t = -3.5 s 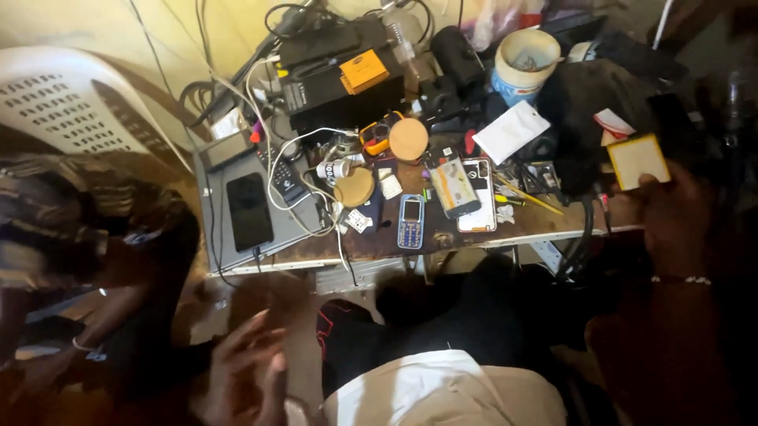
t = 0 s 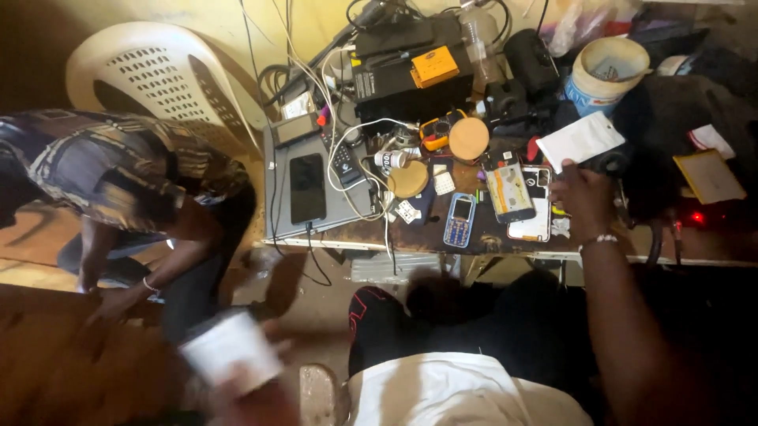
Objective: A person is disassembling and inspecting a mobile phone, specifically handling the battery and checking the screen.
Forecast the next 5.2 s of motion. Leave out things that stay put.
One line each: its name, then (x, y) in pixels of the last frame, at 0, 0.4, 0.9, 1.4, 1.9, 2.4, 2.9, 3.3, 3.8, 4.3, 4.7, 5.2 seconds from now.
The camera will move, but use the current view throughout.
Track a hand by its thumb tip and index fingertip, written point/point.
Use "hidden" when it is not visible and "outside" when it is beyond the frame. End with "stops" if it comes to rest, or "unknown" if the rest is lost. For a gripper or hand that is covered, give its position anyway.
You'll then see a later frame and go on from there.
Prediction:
yellow-edged phone battery: (709, 176) (709, 176) (709, 176) (709, 176) (709, 176) (709, 176) (699, 170) (642, 213) (553, 281) (529, 281) (524, 288) (536, 307)
white plastic battery pouch: (580, 142) (554, 193) (470, 285) (465, 287) (421, 289) (412, 291) (433, 295) (435, 299) (455, 300) (461, 308) (461, 314) (465, 328)
white phone battery with black edge: (231, 351) (423, 294) (454, 303) (479, 312) (564, 209) (537, 200) stops
left hand: (316, 417)/(318, 396) (411, 278)/(422, 296) (444, 292)/(457, 297) (445, 296)/(458, 297) (414, 302)/(412, 284) (437, 317)/(397, 271) (454, 323)/(417, 265) (457, 319)/(421, 266) (484, 322)/(444, 265) (477, 331)/(447, 264) (478, 338)/(454, 275) (486, 365)/(465, 284)
right hand: (566, 161)/(561, 177) (536, 230)/(530, 225) (493, 306)/(495, 281) (507, 304)/(511, 292) (573, 192)/(582, 178) (551, 192)/(559, 165) (667, 183)/(704, 189) (730, 190)/(728, 210) (539, 286)/(541, 268) (531, 290)/(519, 287) (526, 302)/(517, 294) (563, 320)/(539, 315)

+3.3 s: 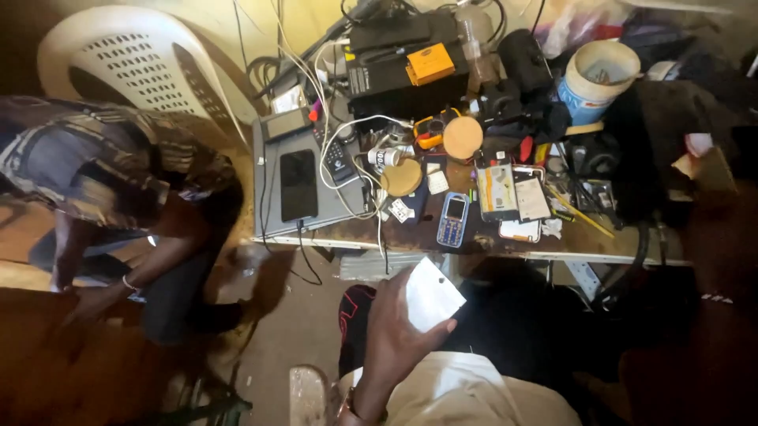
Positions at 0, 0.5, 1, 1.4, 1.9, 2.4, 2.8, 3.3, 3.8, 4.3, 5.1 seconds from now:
yellow-edged phone battery: (636, 215) (551, 281) (528, 282) (524, 289) (536, 308) (534, 312) (534, 316) (533, 309) (535, 310) (538, 315) (536, 323)
white plastic battery pouch: (431, 298) (453, 300) (458, 308) (459, 314) (465, 329) (464, 333) stops
left hand: (454, 320)/(418, 265) (482, 322)/(442, 264) (475, 332)/(445, 263) (477, 339)/(454, 275) (487, 368)/(466, 284) (488, 373)/(467, 287) (490, 374)/(468, 287) (490, 375)/(472, 290) stops
right hand: (718, 193)/(715, 213) (537, 286)/(538, 268) (529, 290)/(517, 287) (525, 303)/(516, 295) (562, 320)/(539, 316) (567, 322)/(537, 322) (566, 323)/(536, 325) (565, 321)/(538, 315) (571, 325)/(537, 318) (577, 328)/(542, 327) (577, 333)/(538, 333)

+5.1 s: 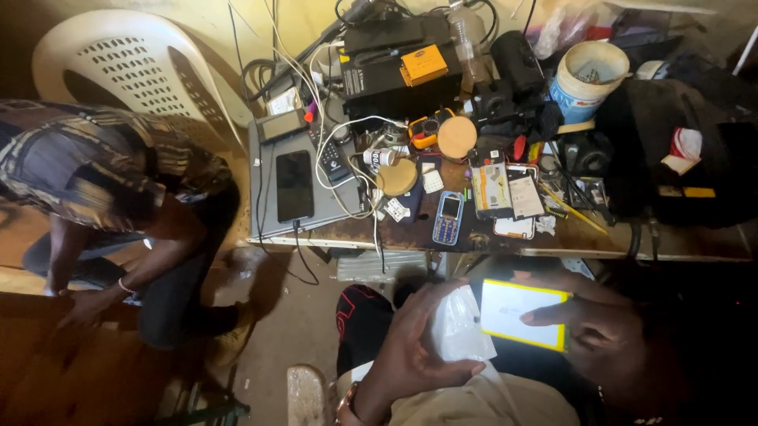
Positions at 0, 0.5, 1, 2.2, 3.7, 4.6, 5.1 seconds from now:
yellow-edged phone battery: (525, 315) (522, 327) (550, 304) (571, 226) stops
white plastic battery pouch: (459, 328) (460, 332) (463, 325) (468, 319) (489, 295) (462, 290) (457, 290)
left hand: (484, 367)/(463, 283) (487, 374)/(471, 288) (485, 362)/(467, 282) (497, 351)/(468, 279) (459, 313)/(456, 319) (470, 311)/(471, 328) (464, 324)/(462, 331)
right hand: (565, 325)/(526, 325) (546, 322)/(530, 340) (558, 312)/(554, 310) (480, 327)/(487, 338) (470, 332)/(469, 332) (477, 321)/(471, 310) (479, 324)/(482, 325)

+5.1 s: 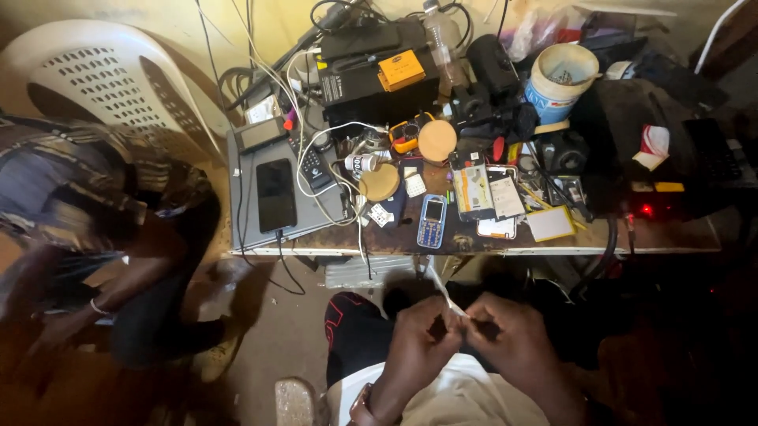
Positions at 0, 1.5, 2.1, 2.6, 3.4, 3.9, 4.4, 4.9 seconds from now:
yellow-edged phone battery: (550, 224) (550, 224) (555, 220) (514, 277) (492, 302) (502, 302) (489, 293) (496, 302)
white plastic battery pouch: (443, 292) (465, 326) (457, 323) (453, 309) (456, 314) (467, 325) (460, 314) (459, 314)
left hand: (451, 325)/(449, 333) (469, 348)/(478, 310) (471, 336)/(466, 296) (471, 322)/(453, 280) (465, 337)/(456, 277) (476, 352)/(469, 291) (483, 334)/(456, 280) (471, 338)/(454, 280)
right hand: (466, 325)/(469, 326) (481, 332)/(479, 317) (545, 229)/(572, 224) (523, 288)/(525, 284) (512, 307)/(505, 288) (514, 294)/(509, 277) (511, 303)/(516, 289) (516, 302)/(513, 284)

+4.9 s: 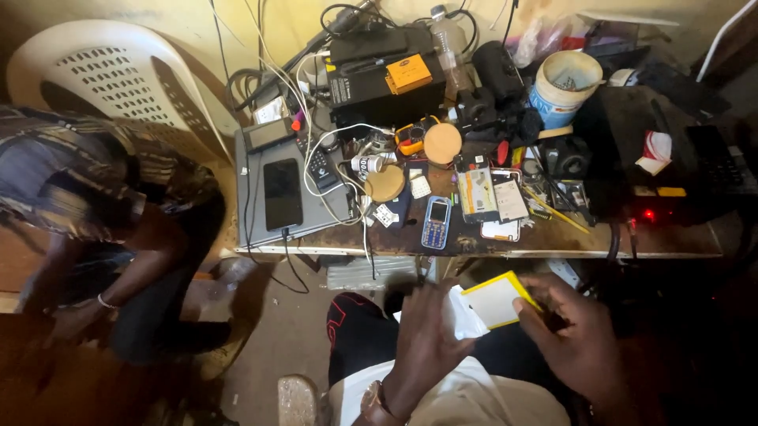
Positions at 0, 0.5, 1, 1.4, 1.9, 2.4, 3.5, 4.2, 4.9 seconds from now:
yellow-edged phone battery: (499, 302) (498, 301) (495, 299) (494, 299) (490, 299) (480, 312) (468, 309) (457, 318) (462, 333)
left hand: (473, 339)/(457, 281) (482, 344)/(467, 286) (477, 342)/(465, 287) (481, 345)/(463, 286) (474, 342)/(461, 290) (469, 346)/(472, 282) (486, 335)/(450, 296) (468, 326)/(450, 310) (495, 351)/(471, 296)
right hand: (518, 304)/(515, 286) (514, 297)/(508, 274) (512, 297)/(510, 276) (511, 292)/(511, 277) (509, 292)/(506, 279) (496, 305)/(494, 288) (488, 304)/(488, 286) (461, 332)/(462, 305) (475, 319)/(476, 319)

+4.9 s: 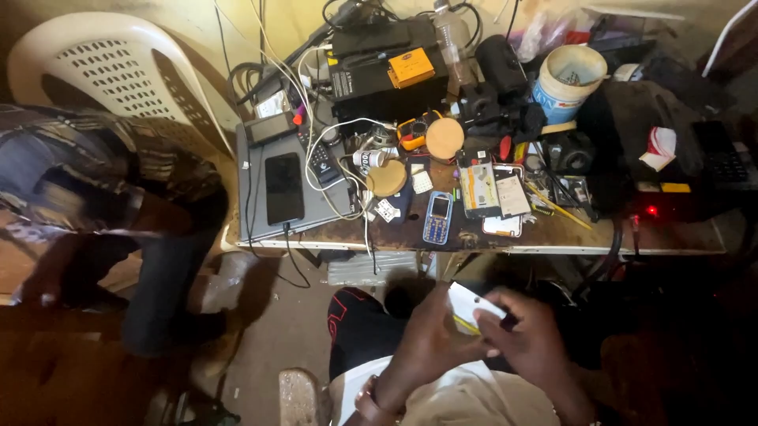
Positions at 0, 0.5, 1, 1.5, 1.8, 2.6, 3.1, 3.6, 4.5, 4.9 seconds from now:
yellow-edged phone battery: (465, 327) (470, 348) (457, 343) (487, 356) (608, 418) hidden hidden hidden hidden hidden
white plastic battery pouch: (473, 311) (472, 328) (458, 323) (493, 335) (615, 398) hidden hidden hidden hidden hidden
white phone battery with black edge: (513, 196) (513, 196) (513, 196) (513, 196) (513, 196) (513, 196) (513, 196) (521, 182) (532, 163) (565, 141)
black smartphone with back cover off: (480, 187) (480, 187) (480, 187) (480, 187) (480, 187) (480, 187) (480, 187) (480, 187) (495, 168) (488, 172)
left hand: (498, 345)/(474, 290) (469, 303)/(467, 309) (446, 294)/(453, 301) (473, 302)/(471, 332) (563, 375)/(571, 341) (546, 370)/(562, 357) (541, 374)/(555, 362) outside (483, 172)/(457, 140) (473, 175)/(446, 141)
right hand: (478, 313)/(478, 313) (478, 311)/(480, 318) (478, 308)/(486, 325) (499, 344)/(494, 310) outside/(596, 384) unknown

